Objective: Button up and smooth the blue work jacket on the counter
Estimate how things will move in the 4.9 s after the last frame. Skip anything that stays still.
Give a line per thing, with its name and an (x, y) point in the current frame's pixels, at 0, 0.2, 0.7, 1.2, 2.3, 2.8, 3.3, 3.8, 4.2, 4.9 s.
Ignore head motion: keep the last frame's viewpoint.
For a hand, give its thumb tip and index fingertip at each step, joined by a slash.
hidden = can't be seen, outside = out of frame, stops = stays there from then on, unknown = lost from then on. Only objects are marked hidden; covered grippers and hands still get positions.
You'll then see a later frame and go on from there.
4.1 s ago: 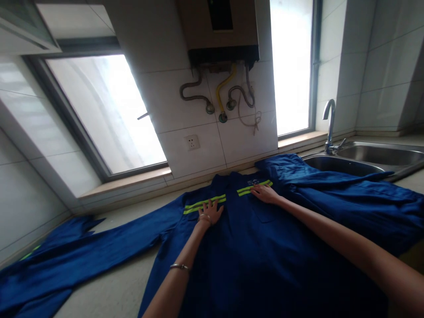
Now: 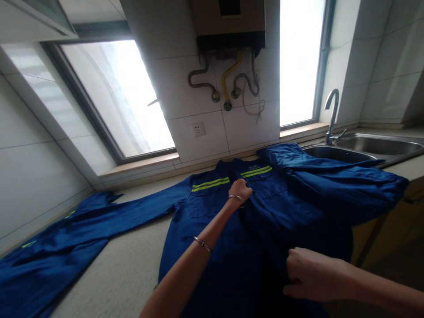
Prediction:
left hand: (246, 191)/(248, 189) (253, 187)/(252, 187) (296, 289)/(291, 273) (275, 306)/(276, 296) unknown
right hand: (290, 294)/(304, 298) (301, 294)/(310, 296) (322, 258)/(320, 265) (356, 246)/(313, 232) (322, 271)/(307, 241) (302, 248)/(300, 244) (297, 253)/(288, 233) (294, 249)/(284, 241) (301, 264)/(283, 249) (301, 266)/(282, 250)

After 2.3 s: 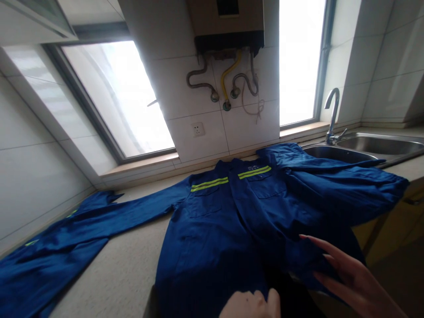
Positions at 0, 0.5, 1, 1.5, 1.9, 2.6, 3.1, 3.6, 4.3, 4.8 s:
right hand: (316, 273)/(303, 243) (296, 250)/(295, 245) (291, 255)/(283, 234) (288, 251)/(278, 243) (294, 266)/(276, 251) stops

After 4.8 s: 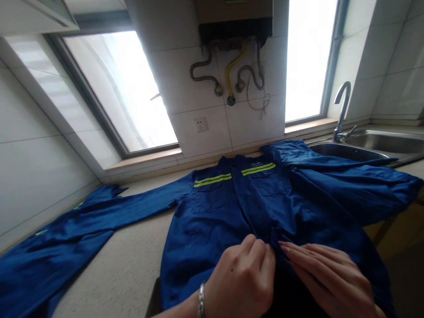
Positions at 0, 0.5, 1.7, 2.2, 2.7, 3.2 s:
left hand: (267, 266)/(271, 265) (268, 261)/(273, 262) (255, 245)/(262, 230) (264, 235)/(280, 239) (260, 242)/(267, 235) (259, 242)/(267, 235)
right hand: (305, 269)/(286, 254) (304, 269)/(286, 255) (287, 236)/(280, 228) (282, 238)/(277, 239) (279, 236)/(276, 239) (278, 240)/(276, 244)

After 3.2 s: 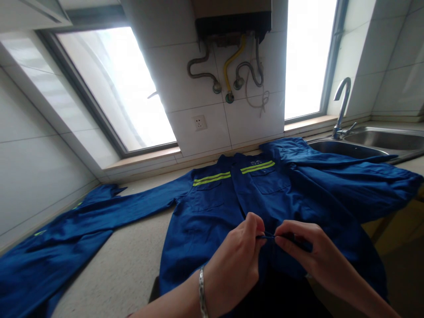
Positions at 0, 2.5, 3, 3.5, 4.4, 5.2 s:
blue work jacket with neon stripes: (251, 215) (250, 217) (250, 214) (248, 213) (243, 213) (238, 211)
left hand: (257, 241)/(265, 234) (231, 200)/(229, 203) (251, 197)/(245, 197) (234, 189)/(233, 181) (228, 178)/(226, 176) unknown

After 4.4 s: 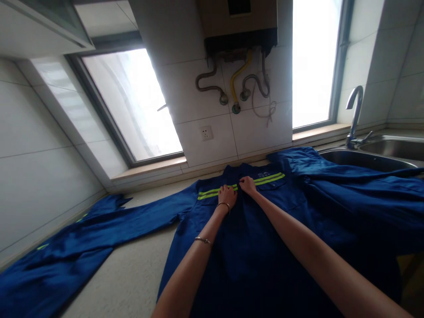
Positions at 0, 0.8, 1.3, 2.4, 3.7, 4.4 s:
blue work jacket with neon stripes: (252, 231) (246, 229) (247, 229) (245, 229) (246, 218) (243, 209)
right hand: (241, 182)/(239, 180) (237, 182)/(234, 182) (237, 181)/(234, 178) (228, 187)/(226, 184) (240, 182)/(242, 176) (238, 176)/(240, 171)

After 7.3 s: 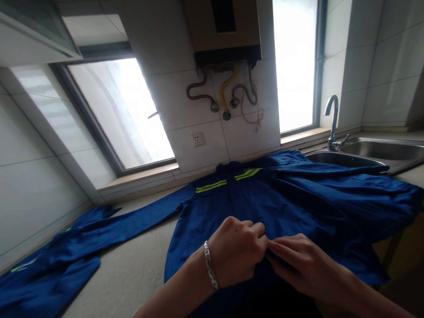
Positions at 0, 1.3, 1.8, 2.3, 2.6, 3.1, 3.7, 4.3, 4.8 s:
blue work jacket with neon stripes: (242, 217) hidden hidden (242, 230) stops

